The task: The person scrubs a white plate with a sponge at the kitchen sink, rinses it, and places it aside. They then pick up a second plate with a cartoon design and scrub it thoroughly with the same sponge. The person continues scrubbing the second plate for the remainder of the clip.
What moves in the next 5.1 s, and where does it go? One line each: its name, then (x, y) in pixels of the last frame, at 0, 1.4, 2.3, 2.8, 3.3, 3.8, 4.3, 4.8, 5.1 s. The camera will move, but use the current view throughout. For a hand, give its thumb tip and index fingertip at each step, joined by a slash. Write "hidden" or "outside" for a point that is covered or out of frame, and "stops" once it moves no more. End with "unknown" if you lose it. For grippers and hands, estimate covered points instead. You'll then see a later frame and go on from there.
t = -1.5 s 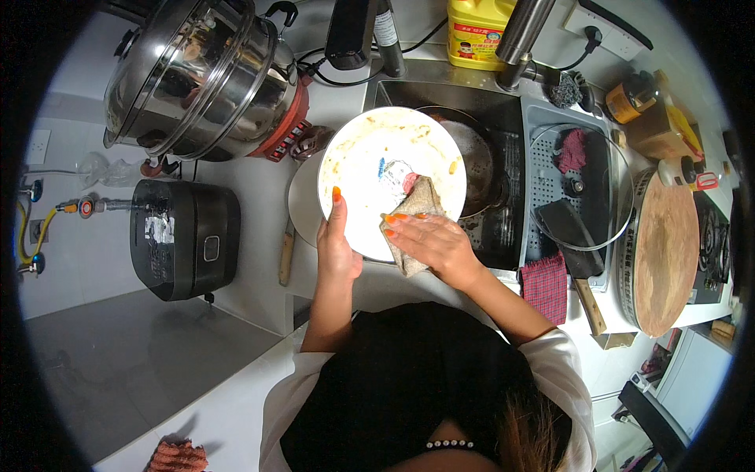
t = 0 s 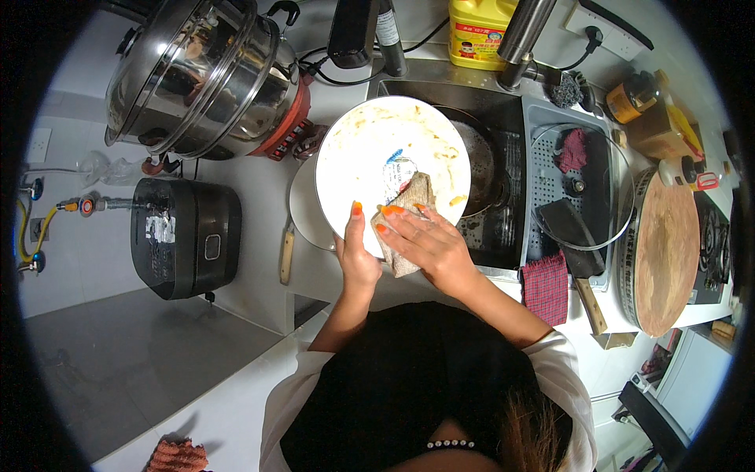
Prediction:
white plate with flower design: (393, 177) (392, 182) (390, 179) (389, 184) (391, 185) (393, 180) (392, 183) stops
beige scrubbing sponge cloth: (407, 222) (426, 215) (403, 223) (432, 209) (436, 208) (406, 224) (418, 220) (447, 200) (439, 205)
left hand: (352, 213)/(363, 195) (348, 209)/(355, 192) (345, 210)/(350, 193) (345, 210)/(347, 189) (346, 209)/(349, 191) (355, 211)/(363, 199) (347, 212)/(357, 201) (346, 219)/(355, 195) (351, 219)/(367, 205)
right hand: (409, 249)/(387, 232) (431, 245)/(405, 223) (403, 254)/(381, 235) (432, 234)/(417, 225) (434, 236)/(418, 223) (401, 253)/(382, 232) (417, 247)/(398, 232) (445, 225)/(429, 211) (437, 231)/(424, 218)

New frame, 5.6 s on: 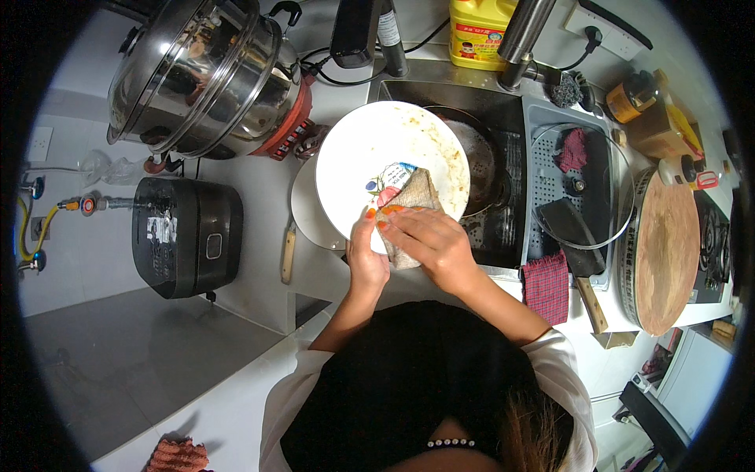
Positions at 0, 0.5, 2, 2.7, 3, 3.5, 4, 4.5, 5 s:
beige scrubbing sponge cloth: (410, 217) (416, 215) (427, 213) (410, 222) (426, 217) (449, 194) (434, 205) (409, 221) (414, 218)
left hand: (366, 214)/(383, 196) (347, 213)/(360, 192) (347, 207)/(355, 193) (345, 205)/(354, 186) (343, 203)/(351, 189) (350, 202)/(359, 187) (366, 216)/(375, 208) (369, 220)/(379, 210) (355, 217)/(364, 204)
right hand: (408, 248)/(389, 228) (414, 241)/(397, 228) (424, 238)/(408, 220) (408, 249)/(390, 232) (426, 241)/(407, 230) (448, 219)/(431, 204) (431, 228)/(415, 214) (403, 249)/(386, 230) (412, 243)/(391, 229)

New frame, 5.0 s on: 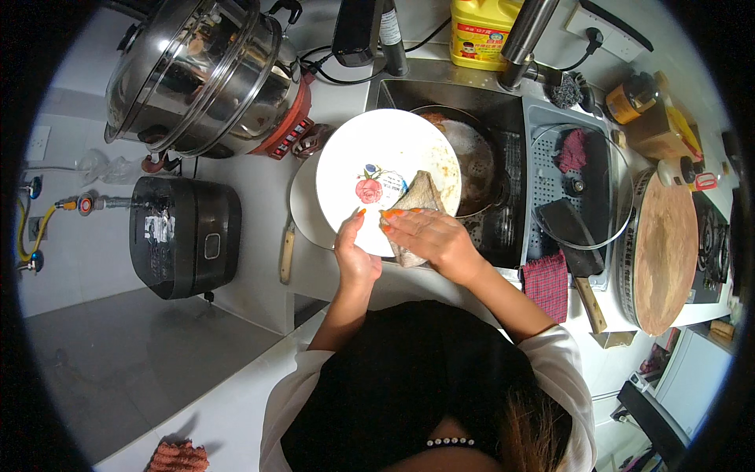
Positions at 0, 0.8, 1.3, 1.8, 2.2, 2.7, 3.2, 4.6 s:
beige scrubbing sponge cloth: (415, 218) (447, 179) (431, 207) (401, 231) (419, 223) (441, 204) (439, 206) (436, 200)
left hand: (355, 216)/(364, 203) (356, 213)/(365, 199) (358, 210)/(359, 196) (359, 210)/(360, 198) (355, 208)/(359, 194) (355, 210)/(355, 194) (352, 211)/(353, 195) (351, 212)/(346, 194)
right hand: (413, 243)/(392, 229) (448, 205)/(428, 191) (430, 235)/(408, 216) (398, 262)/(376, 242) (419, 251)/(399, 239) (443, 230)/(425, 221) (438, 233)/(420, 217) (442, 225)/(418, 205)

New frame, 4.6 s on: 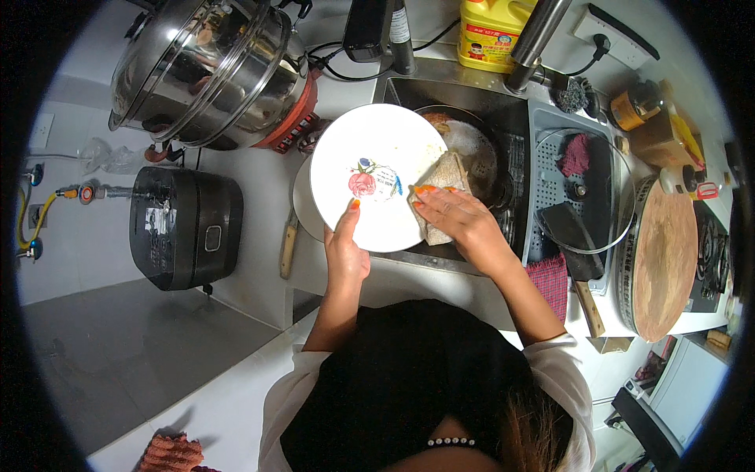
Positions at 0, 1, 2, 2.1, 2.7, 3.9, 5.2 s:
white plate with flower design: (381, 178) (397, 187) (397, 188) (397, 189) (392, 186) (388, 182) (386, 180)
beige scrubbing sponge cloth: (440, 198) (434, 198) (435, 217) (436, 215) (442, 209) (426, 216) (408, 226)
right hand: (444, 224)/(422, 203) (448, 212)/(438, 185) (438, 238)/(418, 222) (441, 235)/(422, 220) (446, 233)/(427, 217) (430, 236)/(413, 226) (407, 249)/(389, 234)

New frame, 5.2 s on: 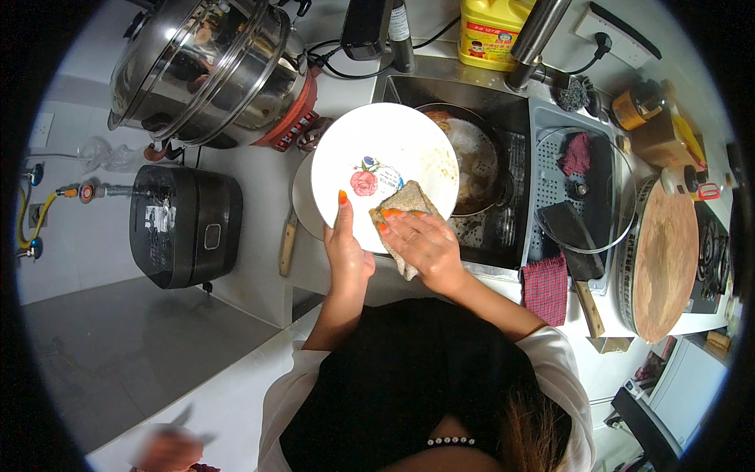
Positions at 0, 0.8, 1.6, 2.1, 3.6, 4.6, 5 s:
beige scrubbing sponge cloth: (407, 224) (431, 212) (442, 208) (414, 225) (416, 225) (449, 205) (440, 210)
left hand: (343, 197)/(346, 184) (342, 197)/(347, 182) (356, 215)/(366, 206) (366, 210)/(363, 196) (361, 211)/(363, 199) (364, 214)/(362, 199) (361, 208)/(360, 192)
right hand: (405, 248)/(388, 233) (437, 228)/(417, 220) (442, 226)/(425, 216) (416, 248)/(398, 234) (417, 249)/(401, 236) (452, 226)/(436, 215) (443, 230)/(423, 214)

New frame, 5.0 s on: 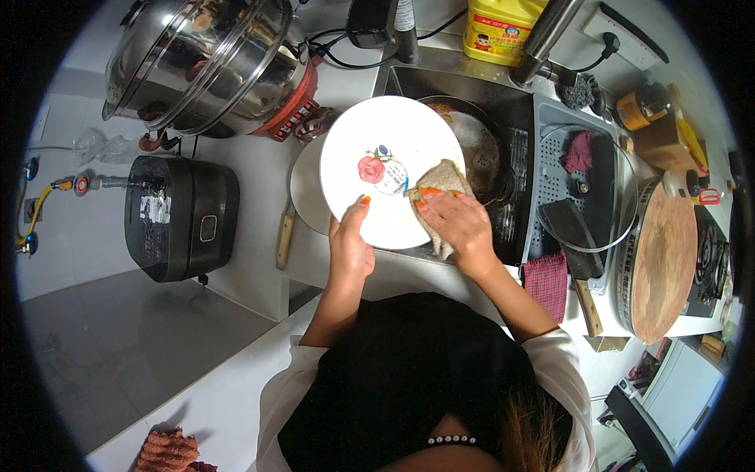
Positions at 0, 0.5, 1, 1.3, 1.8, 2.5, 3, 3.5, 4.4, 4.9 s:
beige scrubbing sponge cloth: (442, 204) (414, 207) (385, 214) (393, 215) (438, 201) (412, 211) (413, 210) (441, 187) (416, 213) (398, 217)
left hand: (362, 201)/(360, 185) (353, 190)/(358, 175) (350, 192)/(363, 178) (336, 190)/(352, 175) (336, 187)/(354, 175) (364, 205)/(372, 192) (341, 193)/(357, 181) stops
right hand: (445, 225)/(426, 208) (423, 237)/(393, 200) (398, 247)/(365, 203) (401, 241)/(374, 215) (438, 223)/(423, 212) (411, 235)/(392, 214) (413, 233)/(394, 217) (442, 209)/(424, 198) (416, 238)/(395, 220) (397, 242)/(377, 224)

